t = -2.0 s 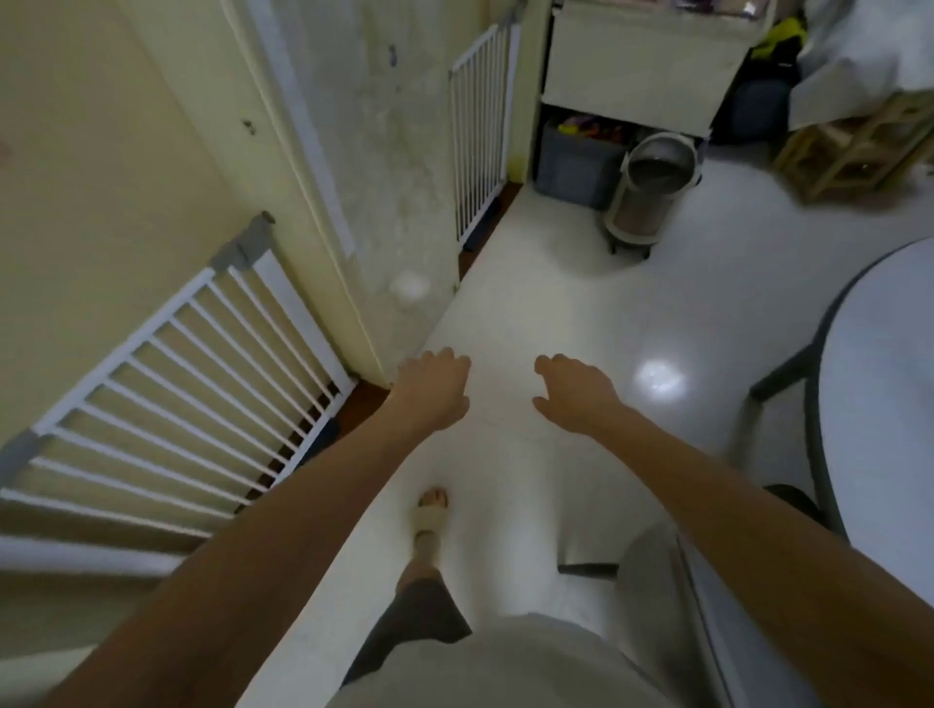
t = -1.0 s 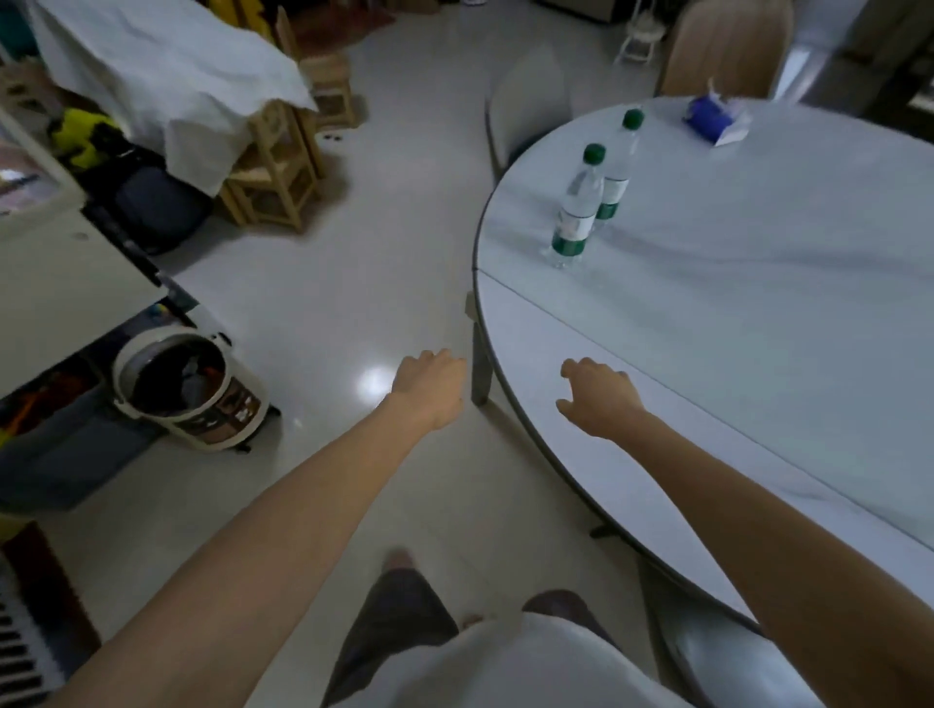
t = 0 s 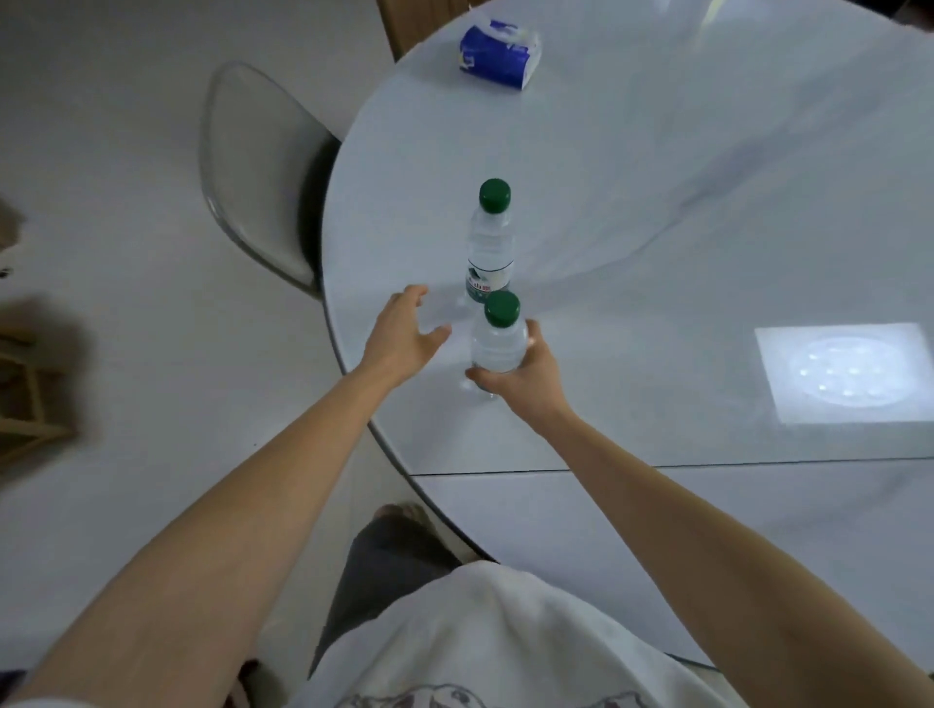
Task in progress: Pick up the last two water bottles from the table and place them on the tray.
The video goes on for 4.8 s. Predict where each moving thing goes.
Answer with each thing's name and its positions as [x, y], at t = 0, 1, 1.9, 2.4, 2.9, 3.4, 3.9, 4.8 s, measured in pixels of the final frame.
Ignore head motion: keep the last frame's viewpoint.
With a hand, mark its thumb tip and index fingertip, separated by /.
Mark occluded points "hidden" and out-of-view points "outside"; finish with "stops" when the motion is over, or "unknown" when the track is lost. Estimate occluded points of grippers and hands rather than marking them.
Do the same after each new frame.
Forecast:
clear water bottle with green cap: [499, 343] [564, 401] outside outside outside outside outside outside
clear water bottle with green cap: [490, 245] [503, 279] outside outside outside outside outside outside
left hand: [449, 325]/[422, 288] [530, 289]/[534, 276] outside outside outside outside outside outside
right hand: [470, 374]/[502, 331] [538, 379]/[555, 376] outside outside outside outside outside outside

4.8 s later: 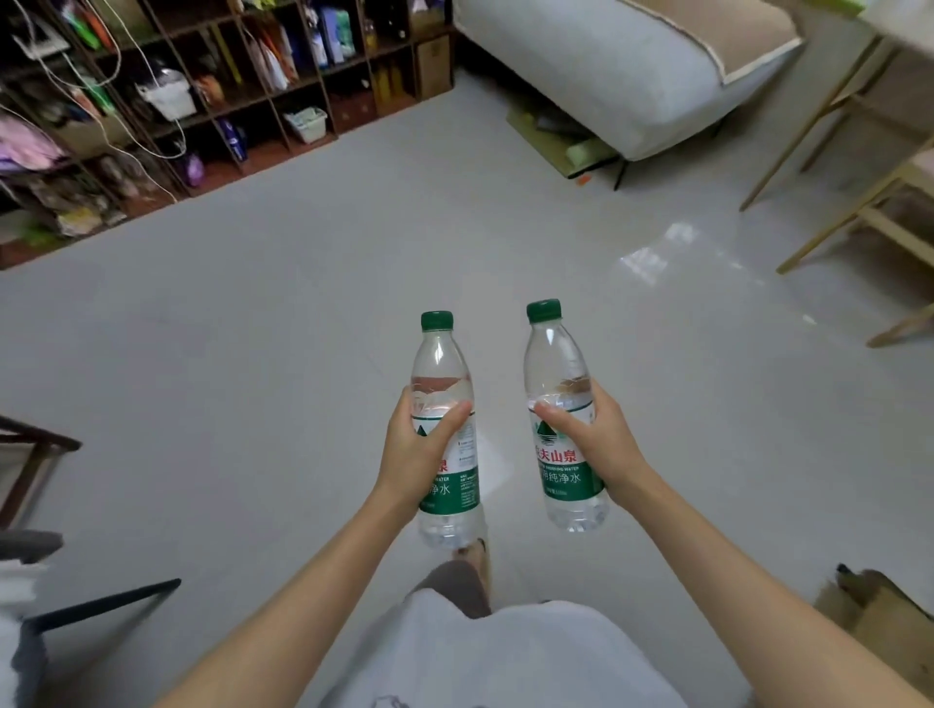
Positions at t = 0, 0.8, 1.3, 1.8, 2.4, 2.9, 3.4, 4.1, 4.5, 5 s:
clear water bottle with green cap: [563, 419] [545, 42] outside outside outside outside outside outside outside outside
clear water bottle with green cap: [444, 431] [484, 68] outside outside outside outside outside outside outside outside
left hand: [465, 405]/[452, 390] [496, 47]/[481, 54] outside outside outside outside outside outside outside outside
right hand: [533, 406]/[544, 388] [527, 31]/[532, 41] outside outside outside outside outside outside outside outside

